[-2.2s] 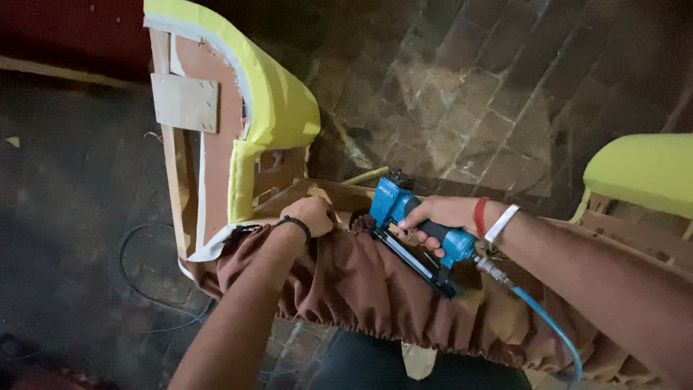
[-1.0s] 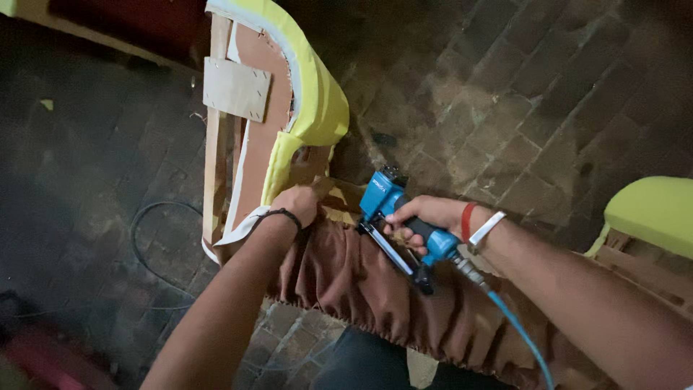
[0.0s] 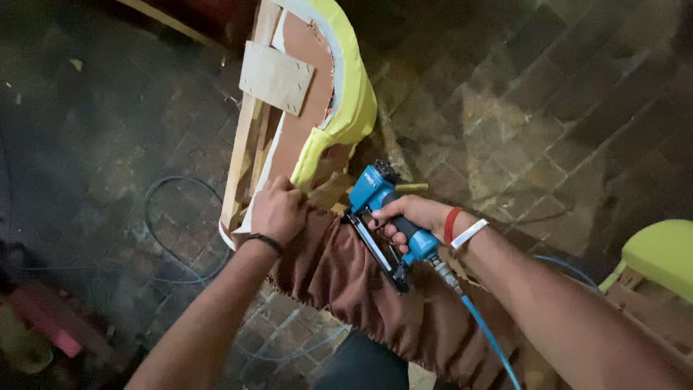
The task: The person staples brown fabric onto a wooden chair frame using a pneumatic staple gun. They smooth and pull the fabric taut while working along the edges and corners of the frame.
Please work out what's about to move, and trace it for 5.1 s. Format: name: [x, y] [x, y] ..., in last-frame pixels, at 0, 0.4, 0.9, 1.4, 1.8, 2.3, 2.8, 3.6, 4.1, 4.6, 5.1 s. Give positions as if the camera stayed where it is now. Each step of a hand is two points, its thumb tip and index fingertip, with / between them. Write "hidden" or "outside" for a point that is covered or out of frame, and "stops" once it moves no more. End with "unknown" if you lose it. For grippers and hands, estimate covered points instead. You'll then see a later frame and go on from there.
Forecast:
blue pneumatic staple gun: [387, 220] [372, 215] [366, 207] [608, 279] outside outside outside outside outside outside outside
gathered brown fabric: [412, 305] [409, 305] [410, 303] [427, 312] [505, 357] [540, 373] [551, 369] [529, 353] [530, 360] [530, 348] [542, 379]
left hand: [303, 205]/[300, 202] [307, 193]/[305, 194] [306, 196]/[302, 196] [397, 217]/[391, 205] [616, 348]/[573, 323] outside outside outside outside/[649, 377] outside [690, 371]/[676, 370]
right hand: [376, 214]/[375, 226] [364, 208]/[362, 219] [350, 201]/[353, 212] [590, 281]/[602, 286] outside outside outside outside outside outside outside

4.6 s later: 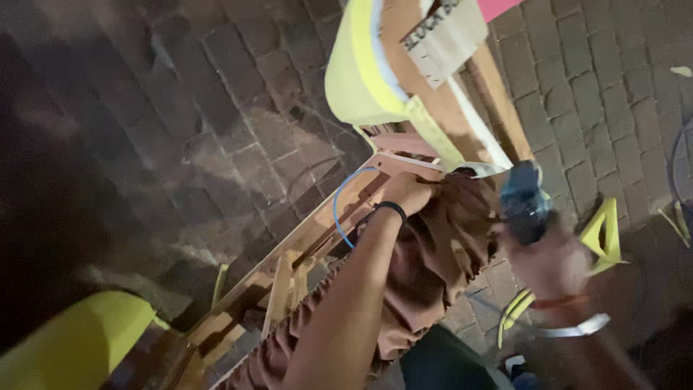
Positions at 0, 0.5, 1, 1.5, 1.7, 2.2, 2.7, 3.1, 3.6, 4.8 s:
blue pneumatic staple gun: [524, 206] [493, 200] [507, 249] [575, 232] [512, 188] [442, 187] [412, 211] [389, 228] [358, 245] [271, 317]
gathered brown fabric: [303, 336] [343, 329] [334, 334] [325, 335] [320, 341] [309, 345] [307, 349] [312, 346] [313, 347] [318, 352]
left hand: [443, 183]/[429, 184] [406, 176]/[412, 177] [407, 197]/[402, 195] [410, 194]/[403, 195] [408, 196]/[403, 194] [379, 227]/[377, 225] [373, 224]/[370, 225] [350, 238]/[347, 225] [331, 266]/[321, 255] [296, 299]/[298, 287]
right hand: [501, 226]/[535, 215] [484, 222]/[505, 203] [466, 268]/[492, 258] [531, 249]/[554, 232] [500, 203]/[515, 198] [442, 188]/[458, 189] [417, 206]/[427, 201] [399, 218]/[411, 216] [375, 236]/[392, 231] [313, 287]/[327, 283]

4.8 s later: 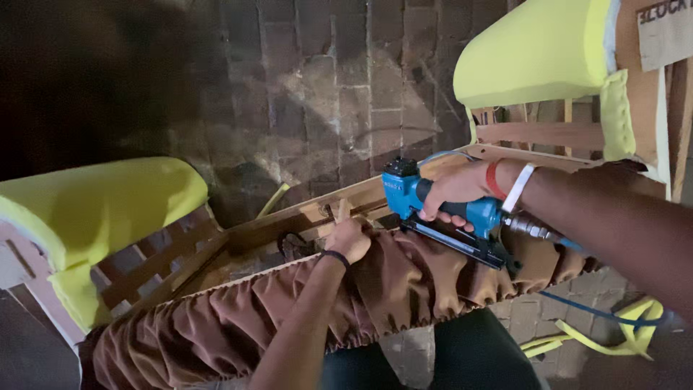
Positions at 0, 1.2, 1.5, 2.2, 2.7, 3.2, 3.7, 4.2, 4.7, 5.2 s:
blue pneumatic staple gun: [435, 206] [363, 226] [353, 228] [495, 244] [536, 249] [512, 278] stops
gathered brown fabric: [363, 292] [346, 295] [341, 296] [346, 282] [352, 277] [332, 228] [330, 268] [341, 274] [343, 278] [343, 257]
left hand: [362, 236]/[363, 228] [299, 260]/[297, 250] [294, 270]/[295, 256] [300, 263]/[303, 248] [297, 278]/[305, 253] [236, 252]/[224, 235] [323, 241]/[336, 222] [350, 224]/[356, 217] [340, 271]/[366, 255] [347, 306]/[373, 282]
right hand: [424, 218]/[438, 219] [367, 232]/[376, 235] [359, 230]/[368, 233] [490, 261]/[522, 247] [508, 256]/[544, 231] [429, 337]/[433, 316] [355, 287]/[368, 278] [379, 305]/[364, 297] [375, 304]/[369, 306] [371, 291]/[363, 296]

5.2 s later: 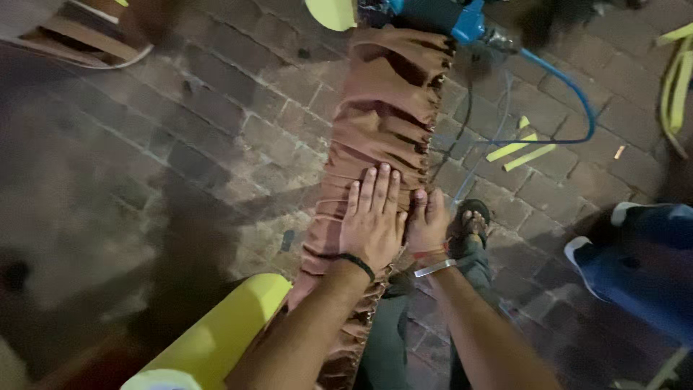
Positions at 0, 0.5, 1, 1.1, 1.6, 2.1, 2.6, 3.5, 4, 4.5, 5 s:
blue pneumatic staple gun: [428, 13] [428, 13] [428, 13] [428, 13] outside [454, 182] [439, 208] [430, 245] [439, 261] [438, 229] [422, 220]
gathered brown fabric: [363, 190] [363, 191] [363, 194] [363, 191] [355, 181] [341, 170] [341, 177] [345, 208] [359, 223] [356, 200] [349, 204]
left hand: [403, 214]/[393, 173] [397, 210]/[381, 170] [406, 209]/[391, 170] [407, 210]/[390, 172] [397, 208]/[384, 172] [389, 212]/[370, 170] [383, 210]/[367, 166] [290, 228]/[282, 203] [309, 252]/[300, 226] [363, 226]/[346, 185] [380, 241]/[367, 198]
right hand: [418, 190]/[421, 202] [412, 208]/[413, 204] [403, 193]/[410, 199] [402, 194]/[405, 198] [411, 32]/outside [443, 202]/[451, 168] [422, 220]/[424, 208] [407, 245]/[412, 242] [396, 267]/[411, 254] [396, 239]/[408, 226] [401, 238]/[412, 219]

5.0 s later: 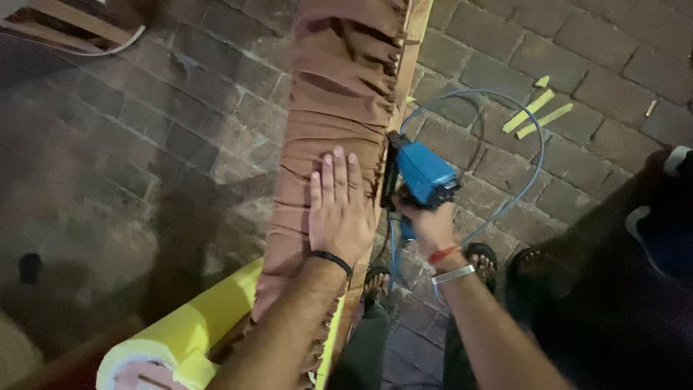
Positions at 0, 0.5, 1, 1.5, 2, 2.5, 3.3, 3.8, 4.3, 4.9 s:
blue pneumatic staple gun: [418, 179] [411, 172] [404, 199] [454, 231] [536, 356] [611, 370] outside outside outside outside
gathered brown fabric: [330, 157] [323, 163] [323, 175] [323, 180] [317, 193] stops
left hand: [370, 202]/[353, 153] [360, 199]/[346, 150] [358, 206]/[344, 148] [362, 205]/[346, 144] [373, 382]/[371, 349] outside outside outside outside outside
right hand: [397, 202]/[409, 182] [407, 193]/[415, 163] [400, 219]/[404, 201] [443, 238]/[440, 233] [547, 353]/[540, 363] [642, 370]/[647, 389] outside outside outside outside

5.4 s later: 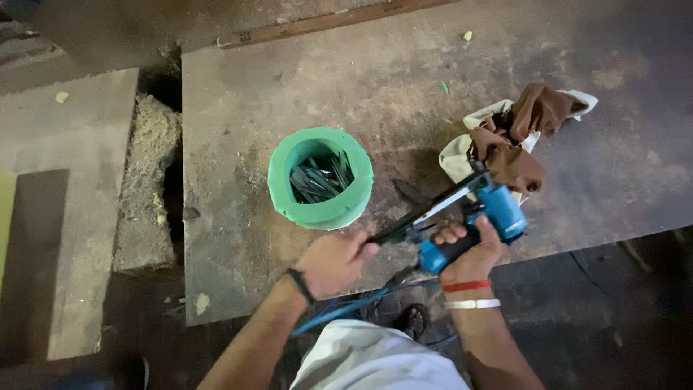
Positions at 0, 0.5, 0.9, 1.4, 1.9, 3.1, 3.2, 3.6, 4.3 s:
blue pneumatic staple gun: [468, 217] [465, 236] [458, 229] [424, 216] [424, 207] outside outside outside outside
strip of metal staples: hidden hidden [390, 171] [403, 215] hidden hidden hidden hidden hidden
left hand: [373, 249]/[360, 249] [344, 159]/[334, 153] [385, 161]/[381, 157] [405, 200]/[404, 191] [335, 260]/[347, 248] outside outside outside outside
right hand: [484, 217]/[471, 223] [482, 238]/[458, 232] [475, 232]/[452, 221] [436, 216]/[412, 209] [446, 192]/[424, 182] outside outside outside outside

